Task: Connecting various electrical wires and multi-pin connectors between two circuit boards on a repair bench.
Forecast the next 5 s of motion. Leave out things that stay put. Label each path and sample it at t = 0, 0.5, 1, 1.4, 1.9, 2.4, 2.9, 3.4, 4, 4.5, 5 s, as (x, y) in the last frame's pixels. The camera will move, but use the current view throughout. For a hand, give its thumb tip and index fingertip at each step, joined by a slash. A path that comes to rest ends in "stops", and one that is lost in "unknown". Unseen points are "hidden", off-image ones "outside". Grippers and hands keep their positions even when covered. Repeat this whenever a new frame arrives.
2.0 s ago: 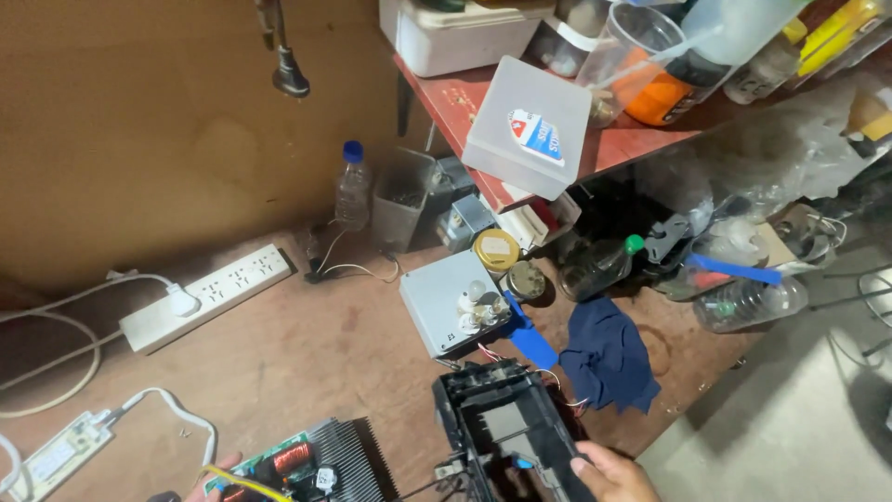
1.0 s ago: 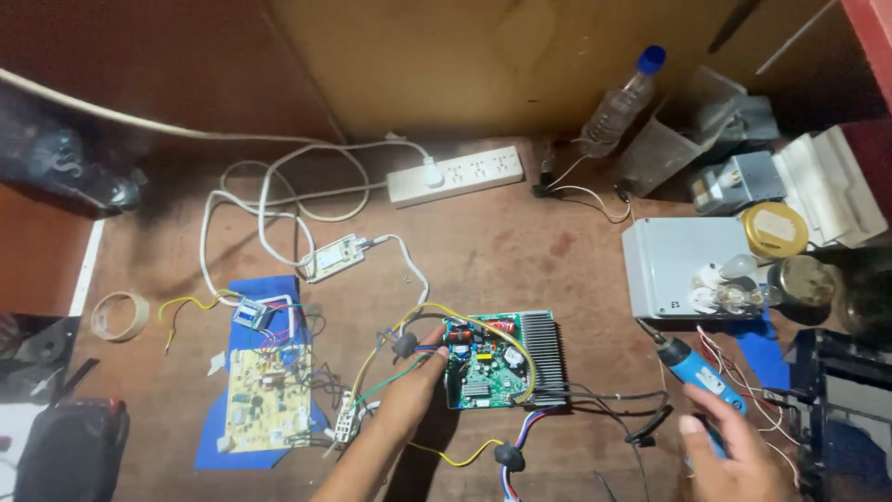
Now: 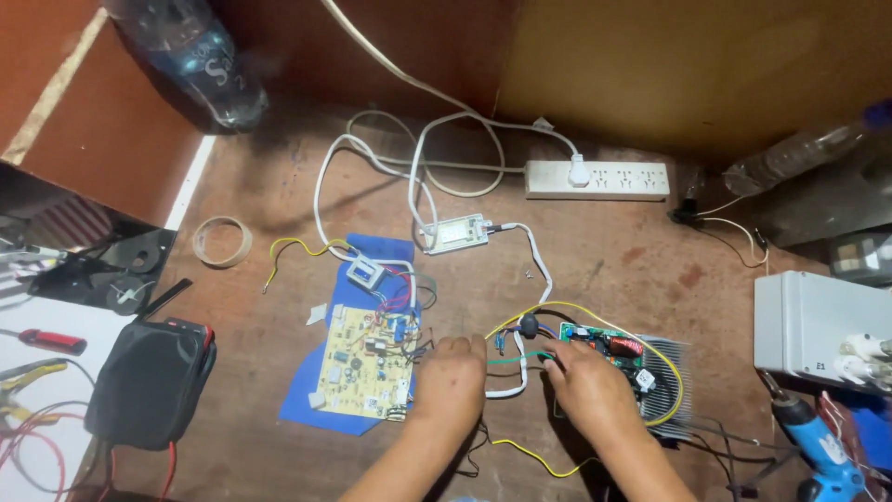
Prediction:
green circuit board with heatsink: (624, 379) (624, 379) (624, 379) (624, 379) (624, 379) (624, 379) (600, 367) (604, 366) (605, 371) (608, 371) (612, 375)
white terminal block with yellow cable: (459, 401) (453, 401) (460, 399) (459, 395) (660, 203) (595, 214) stops
left hand: (465, 372)/(474, 355) (445, 479)/(430, 481) (455, 417)/(446, 406) (461, 409)/(440, 407) (640, 201)/(631, 201) (598, 404)/(598, 404) (587, 425)/(593, 420) (595, 420)/(593, 413) (598, 417)/(595, 419) (602, 416)/(601, 420) (612, 437)/(624, 421)
right hand: (546, 367)/(544, 347) (554, 377)/(557, 363) (546, 348)/(549, 334) (680, 401)/(705, 375) (723, 397)/(724, 387) (693, 465)/(682, 449) (658, 440)/(657, 436) (649, 433)/(659, 432) (659, 435)/(659, 440) (660, 431)/(660, 433) (651, 441)/(655, 438)

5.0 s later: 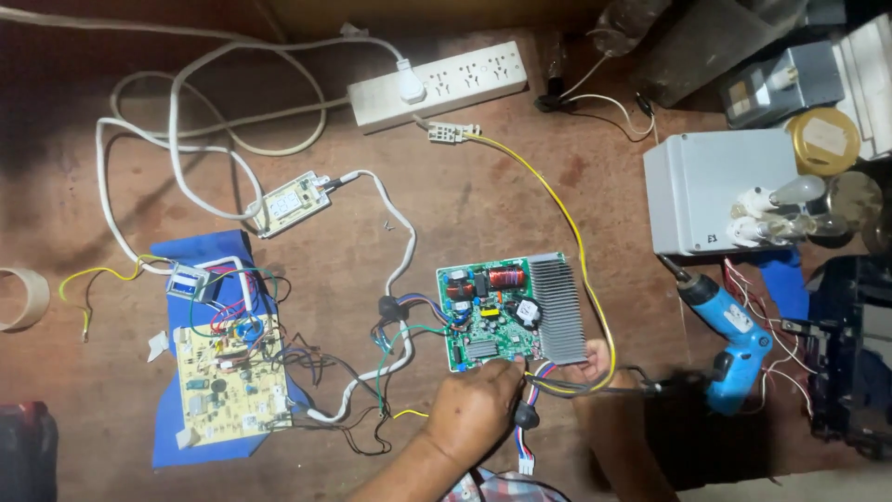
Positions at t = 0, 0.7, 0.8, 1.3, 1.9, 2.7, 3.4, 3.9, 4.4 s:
green circuit board with heatsink: (510, 312) (529, 321) (532, 321) (531, 322) (511, 309) (499, 300) (493, 294) stops
thin yellow signal wire: (410, 413) hidden hidden hidden hidden (399, 456) (393, 470) (394, 467) (396, 460)
left hand: (514, 383)/(523, 362) (511, 412)/(524, 370) (512, 418)/(526, 368) (507, 384)/(515, 361) (483, 406)/(476, 406) (518, 376)/(534, 362) (512, 363)/(528, 357) (505, 371)/(526, 364) (506, 366)/(527, 365)
right hand: (566, 366)/(571, 360) (583, 370)/(607, 356) (584, 369)/(610, 352) (589, 374)/(622, 351) (531, 392)/(532, 364) (526, 350)/(529, 347) (519, 341)/(529, 337) (524, 338)/(530, 333) (521, 343)/(528, 342)

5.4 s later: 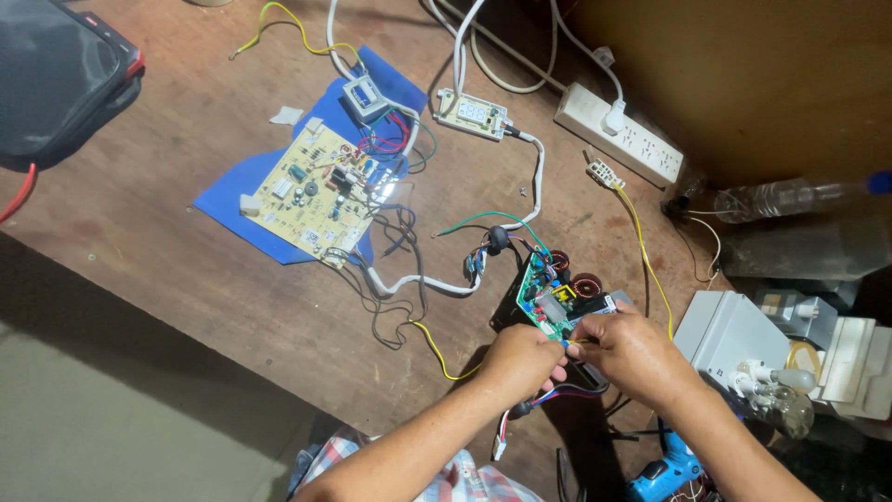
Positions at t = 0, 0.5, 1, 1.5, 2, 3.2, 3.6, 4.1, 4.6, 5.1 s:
green circuit board with heatsink: (564, 298) (565, 303) (564, 305) (559, 309) (553, 309) (546, 307) (547, 306) (545, 307) (552, 312) (568, 326)
thin yellow signal wire: (439, 357) (437, 353) (434, 351) (427, 352) (424, 347) (407, 339) (417, 328) (421, 325) (447, 283) (447, 283)
left hand: (555, 350)/(563, 366) (554, 356)/(560, 373) (545, 361)/(549, 382) (542, 363)/(539, 380) (538, 363)/(536, 377) (520, 357)/(524, 376) (519, 358)/(528, 361) (516, 362)/(526, 364) (508, 357)/(518, 364) (497, 327)/(510, 296)
right hand: (573, 354)/(574, 349) (571, 359)/(575, 355) (589, 363)/(590, 364) (566, 360)/(568, 359) (562, 356)/(560, 359) (554, 364)/(553, 354) (541, 355)/(550, 366) (545, 370)/(546, 368) (536, 357)/(541, 367) (611, 349)/(628, 328)

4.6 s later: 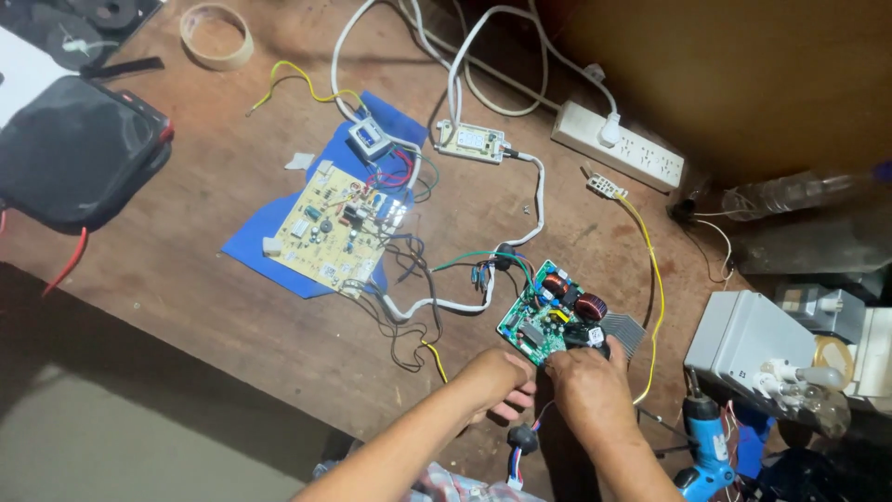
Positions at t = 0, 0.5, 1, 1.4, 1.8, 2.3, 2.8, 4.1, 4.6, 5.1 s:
green circuit board with heatsink: (566, 323) (583, 337) (578, 331) stops
wire bundle with black ferrite bead: (503, 257) (503, 257) (503, 257) (503, 265) (501, 267) (493, 272) (468, 273) (478, 299) (471, 299) (447, 283)
brown wire lead: hidden hidden (410, 243) (410, 243) (410, 243) (410, 243) (410, 243) (425, 264) (443, 247) (440, 238)
left hand: (526, 370)/(536, 377) (512, 342)/(523, 311) (510, 366)/(512, 335) (486, 283)/(483, 266) (465, 263)/(470, 256) (431, 293)/(437, 286) (417, 365)/(415, 365) (409, 253)/(414, 261) (438, 249)/(439, 252) (436, 241)/(441, 244)
right hand: (554, 369)/(559, 378) (628, 356)/(644, 334) (624, 337)/(637, 322) (533, 315)/(555, 282) (489, 272)/(512, 241) (503, 254)/(501, 240) (464, 269)/(483, 269) (485, 272)/(478, 263) (480, 268)/(471, 261) (446, 274)/(447, 267)

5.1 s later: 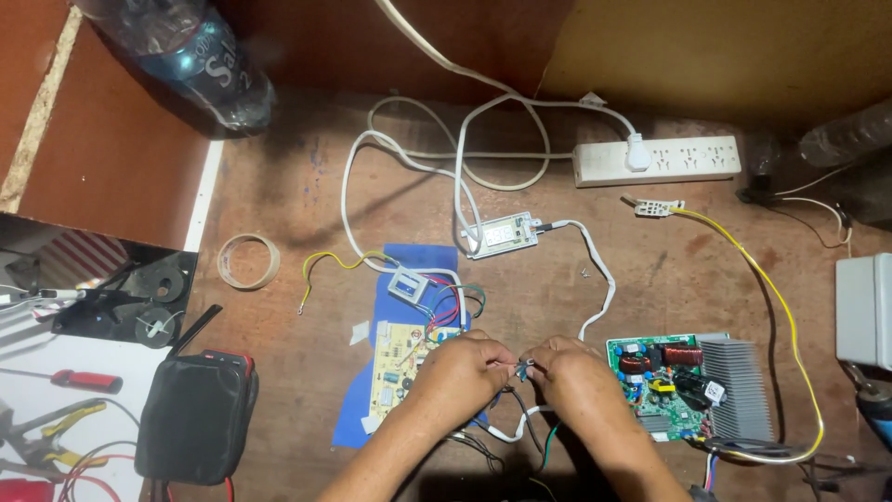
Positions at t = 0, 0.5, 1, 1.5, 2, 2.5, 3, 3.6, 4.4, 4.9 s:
wire bundle with black ferrite bead: (532, 374) (545, 377) (547, 385) (545, 389) (552, 365) (549, 370) (543, 391) (541, 396) stops
brown wire lead: (510, 365) (524, 369) (533, 372) (531, 373) (469, 314) (488, 353) stops
dark blue wire lead: (493, 382) (493, 382) (493, 382) (493, 382) (493, 382) (510, 383) (528, 384) stops
left hand: (508, 371)/(513, 368) (521, 371)/(524, 366) (538, 379)/(532, 387) (534, 384)/(528, 392) (473, 325)/(479, 307) (491, 390)/(496, 393) (524, 379)/(527, 379) (520, 385)/(528, 391) stops
right hand: (528, 376)/(526, 366) (549, 371)/(546, 367) (551, 388)/(546, 379) (545, 392)/(538, 386) (562, 360)/(557, 356) (559, 372)/(552, 358) (548, 387)/(540, 387) (541, 390)/(537, 396) stops

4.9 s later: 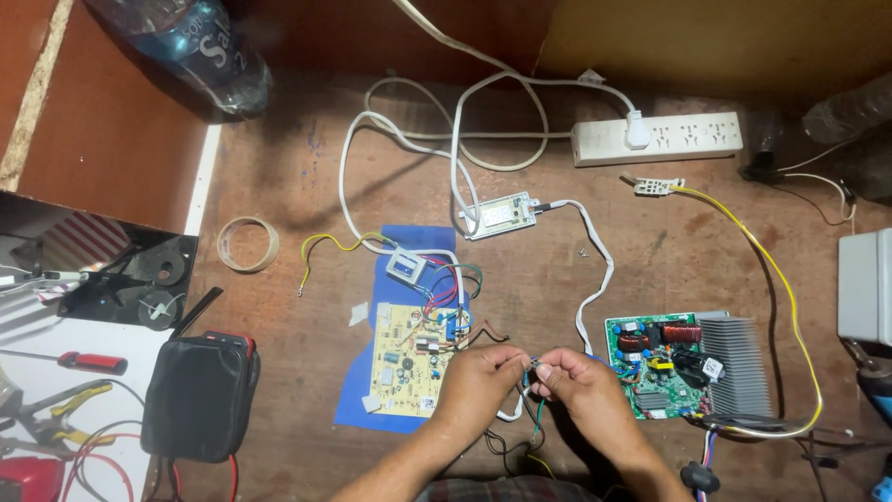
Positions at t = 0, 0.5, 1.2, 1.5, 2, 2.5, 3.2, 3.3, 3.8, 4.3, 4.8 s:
dark blue wire lead: (528, 364) (528, 363) (528, 365) (516, 359) (503, 349) stops
small piece of masking tape: (358, 314) (358, 314) (358, 314) (358, 314) (362, 304) (364, 306) (381, 304) stops
left hand: (524, 360)/(528, 371) (523, 360)/(528, 377) (523, 367)/(515, 392) (527, 370)/(515, 339) (363, 308)/(357, 310) (356, 313)/(356, 309) (368, 303)/(377, 297) (366, 302)/(375, 293) (385, 317)/(376, 307) (370, 314)/(375, 313) (371, 302)/(375, 310)
right hand: (538, 369)/(534, 377) (536, 365)/(530, 375) (534, 374)/(535, 387) (542, 365)/(537, 377) (545, 359)/(540, 357) stops

